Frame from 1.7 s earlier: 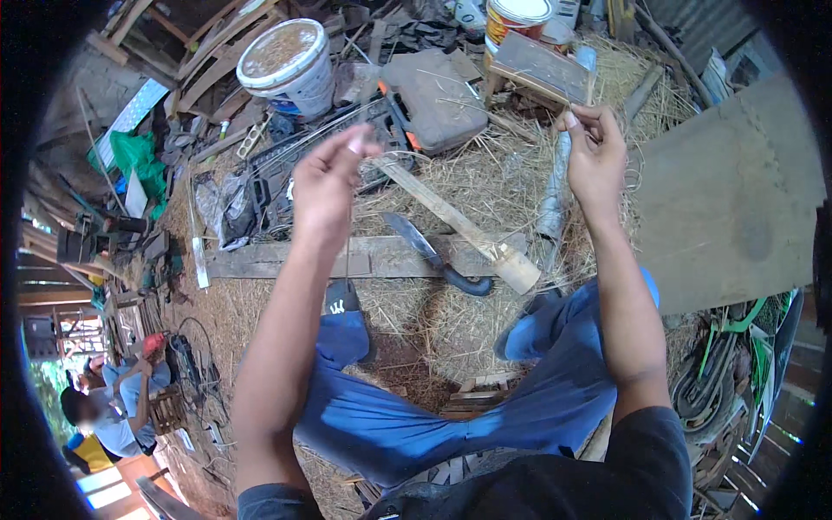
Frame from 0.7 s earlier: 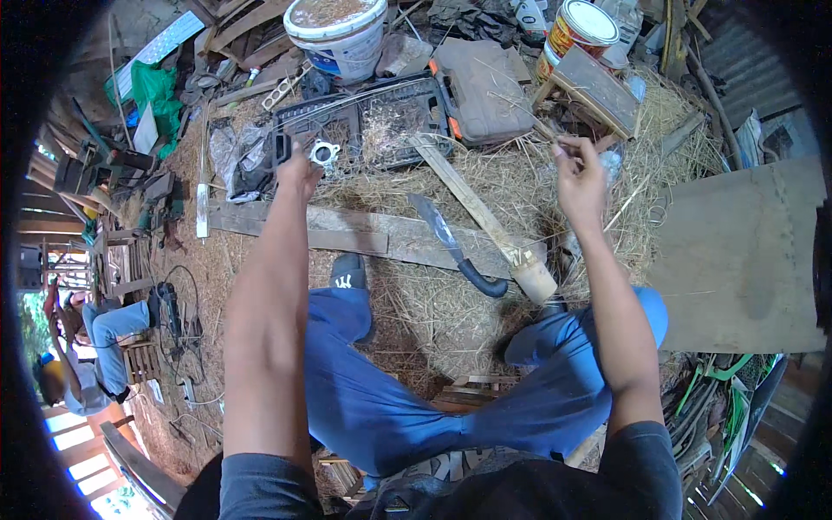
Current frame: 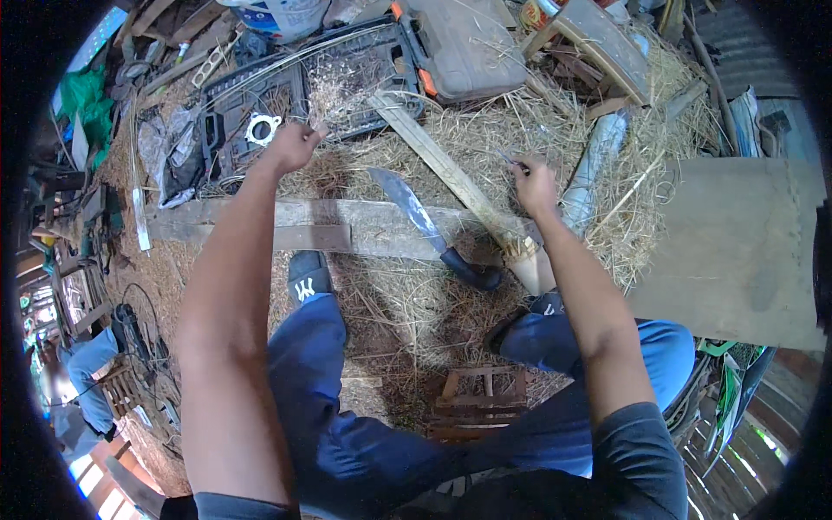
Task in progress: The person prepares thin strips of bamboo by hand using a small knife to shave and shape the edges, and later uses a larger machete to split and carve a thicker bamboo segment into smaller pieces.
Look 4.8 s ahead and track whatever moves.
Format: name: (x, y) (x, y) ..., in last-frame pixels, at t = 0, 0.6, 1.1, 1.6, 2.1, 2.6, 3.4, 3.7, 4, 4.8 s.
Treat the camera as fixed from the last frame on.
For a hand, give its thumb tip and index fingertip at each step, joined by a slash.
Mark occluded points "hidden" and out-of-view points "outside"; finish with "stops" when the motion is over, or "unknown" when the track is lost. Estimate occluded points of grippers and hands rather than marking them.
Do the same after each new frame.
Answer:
small knife: (515, 164) (508, 181) stops
black-handled machete: (432, 234) (432, 234) (428, 229) (474, 180) (547, 131) (647, 89) (620, 42) (630, 44) (626, 43) (610, 40)
thick split bamboo segment: (462, 186) (462, 186) (462, 186) (462, 186) (475, 152) (513, 68) (511, 151) (508, 150) (505, 142) (496, 143)
left hand: (325, 127)/(308, 141) (345, 137)/(330, 148) (353, 137)/(333, 148) (386, 112)/(381, 125) (444, 49)/(441, 61) outside (525, 91)/(530, 71) (544, 94)/(552, 72) (532, 89)/(531, 69) (548, 86)/(537, 70)
right hand: (511, 162)/(513, 155) (449, 212)/(455, 201) (440, 255)/(446, 233) (486, 213)/(489, 215) (563, 152)/(551, 164) (648, 126)/(643, 120) (594, 90)/(610, 61) (603, 92)/(614, 68) (598, 85)/(607, 65) (572, 77)/(592, 63)

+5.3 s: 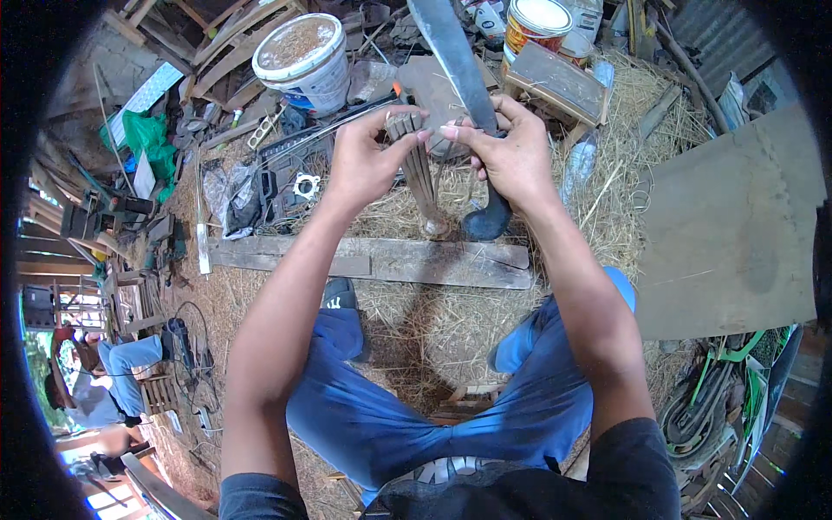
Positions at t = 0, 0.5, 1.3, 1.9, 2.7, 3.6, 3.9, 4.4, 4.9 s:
black-handled machete: (476, 99) (478, 101) (488, 104) (478, 107) (499, 129) (440, 246) (439, 237) (434, 231) (435, 214)
thick split bamboo segment: (419, 178) (416, 186) (409, 185) (416, 190) (405, 185) (379, 189) (382, 189) (382, 184) (387, 178)
left hand: (422, 131)/(419, 122) (425, 137)/(418, 131) (433, 135)/(428, 130) (444, 149)/(427, 146) (433, 137)/(420, 133) (394, 123)/(393, 106) (403, 122)/(401, 107) (407, 123)/(409, 110) (414, 130)/(415, 108)
right hand: (445, 129)/(465, 118) (447, 127)/(464, 114) (463, 123)/(476, 117) (456, 128)/(468, 120) (479, 139)/(486, 134) (455, 304)/(462, 279) (456, 289)/(460, 266) (438, 259)/(451, 253) (434, 236)/(447, 236)

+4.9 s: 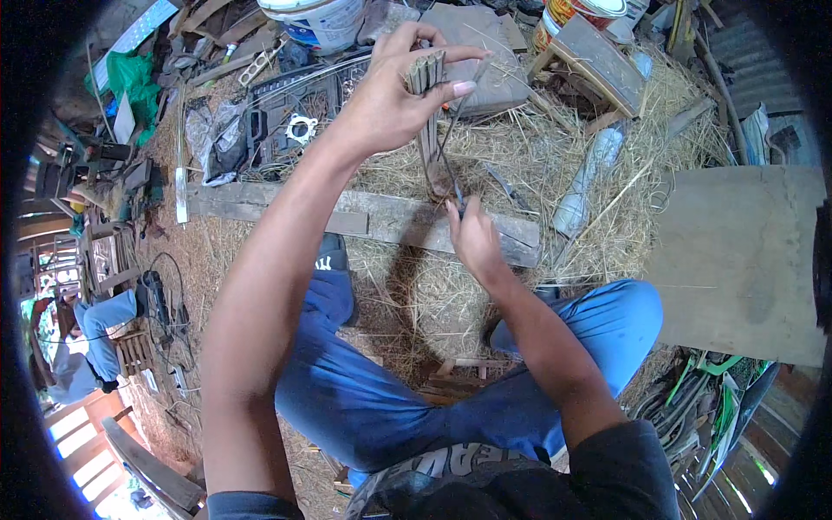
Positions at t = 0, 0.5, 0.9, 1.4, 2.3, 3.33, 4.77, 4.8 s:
black-handled machete: (452, 178) (450, 200) (452, 194) (467, 202) (460, 205) (455, 171) (451, 194) (453, 194)
thick split bamboo segment: (428, 136) (420, 137) (422, 138) (438, 146) (431, 150) (435, 151) (394, 129) (394, 128)
left hand: (465, 83)/(469, 57) (444, 75)/(454, 65) (452, 73)/(460, 67) (478, 85)/(485, 81) (457, 89)/(469, 74) (463, 85)/(474, 63) (382, 63)/(397, 57) (382, 62)/(397, 55)
right hand: (450, 202)/(462, 204) (437, 219)/(451, 233) (448, 222)/(462, 230) (454, 228)/(463, 234) (462, 228)/(468, 228) (448, 197)/(451, 195) (457, 240)/(463, 238) (458, 239)/(464, 238)

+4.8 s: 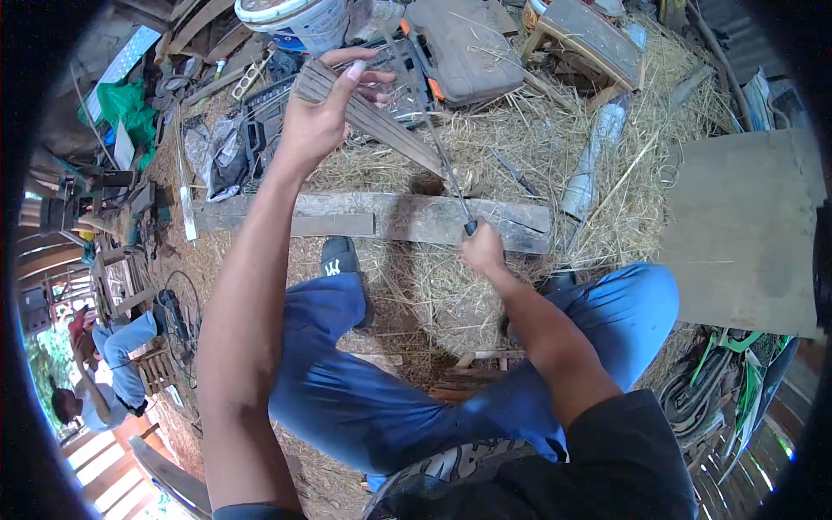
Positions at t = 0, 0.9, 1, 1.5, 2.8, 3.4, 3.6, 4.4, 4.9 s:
black-handled machete: (456, 186) (471, 198) (472, 198) (466, 193) (522, 213) (511, 200) (501, 206) (480, 218) (481, 218)
thick split bamboo segment: (381, 126) (415, 124) (405, 125) (402, 121) (403, 127) (398, 151) (393, 160) (383, 154) (394, 149)
left hand: (359, 61)/(375, 52) (409, 54)/(423, 48) (392, 56)/(405, 48) (385, 47)/(399, 39) (372, 53)/(383, 46) (339, 95)/(339, 100) (312, 115)/(305, 117) (311, 92)/(291, 100) (345, 102)/(308, 51)
right hand: (466, 231)/(472, 229) (469, 216)/(482, 234) (468, 221)/(481, 239) (456, 217)/(467, 226) (541, 244)/(553, 252) (514, 226)/(522, 237) (504, 234)/(514, 245) (486, 245)/(496, 251) (488, 250)/(498, 248)

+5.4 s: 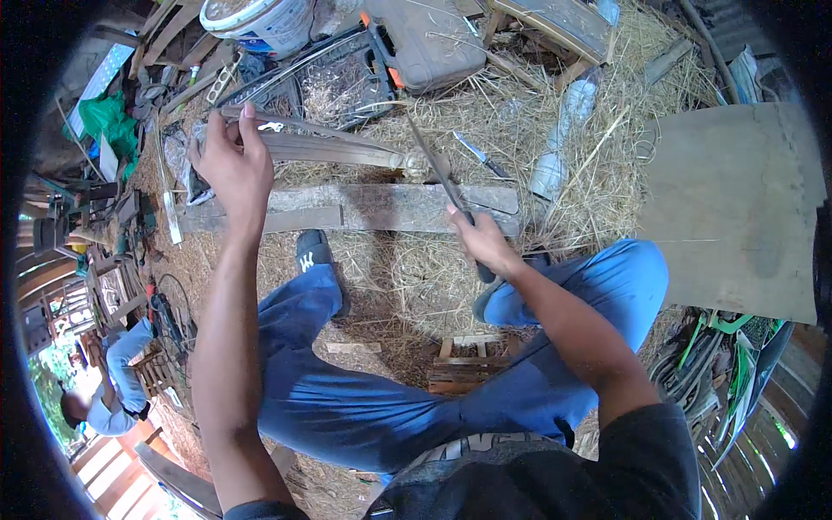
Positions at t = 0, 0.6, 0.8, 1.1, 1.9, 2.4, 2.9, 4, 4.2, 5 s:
black-handled machete: (450, 190) (421, 178) (424, 137) (427, 175) (416, 177) (436, 110) (432, 180) (421, 187) (415, 136) (424, 184)
left hand: (246, 107)/(241, 120) (250, 116)/(245, 119) (246, 121)/(242, 123) (250, 123)/(251, 121) (245, 130)/(246, 128) (237, 135)/(235, 129) (238, 135)/(237, 132) (239, 128)/(238, 123) (231, 136)/(232, 129) (261, 109)/(262, 107)
right hand: (447, 215)/(457, 232) (432, 189)/(435, 216) (430, 173)/(432, 193) (429, 192)/(435, 217) (423, 187)/(424, 214) (436, 140)/(433, 172) (439, 175)/(433, 202) (422, 202)/(426, 201) (405, 166)/(414, 173) (422, 223)/(432, 223)

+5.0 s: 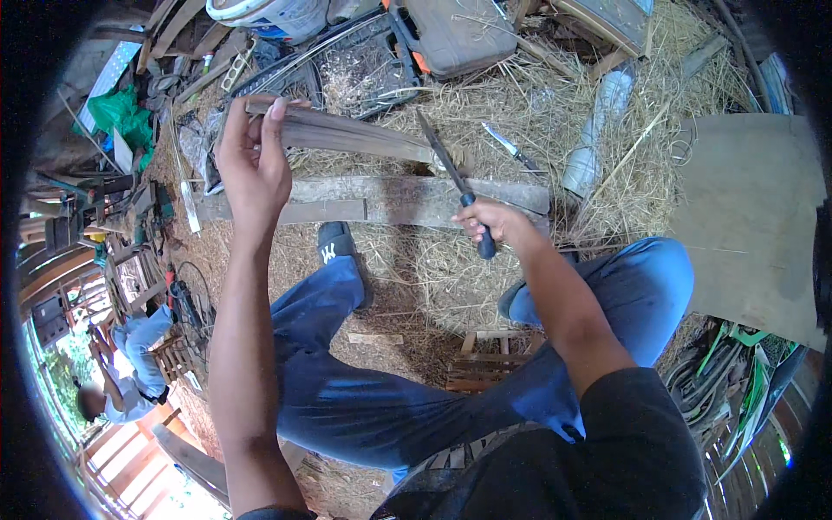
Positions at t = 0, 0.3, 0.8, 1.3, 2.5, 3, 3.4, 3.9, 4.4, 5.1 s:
black-handled machete: (454, 174) (444, 179) (459, 184) (461, 173) (471, 183) (459, 167) (475, 167) (487, 156) (478, 127) (514, 115)
thick split bamboo segment: (351, 135) (335, 155) (349, 162) (345, 165) (358, 157) (348, 157) (366, 158) (376, 164) (366, 155) (361, 122)
left hand: (271, 103)/(273, 100) (249, 113)/(237, 84) (271, 111)/(257, 98) (304, 93)/(289, 105) (362, 40)/(308, 84) (336, 46)/(290, 100) (351, 47)/(321, 83) (364, 39)/(339, 63) (341, 42)/(328, 52) (296, 42)/(287, 41)
right hand: (450, 215)/(461, 215) (458, 208)/(464, 210) (468, 213)/(474, 211) (457, 191)/(471, 202) (467, 201)/(485, 205) (464, 178)/(485, 207) (484, 188)/(503, 192) (506, 178)/(517, 172) (501, 173)/(520, 172) (511, 148)/(527, 166)

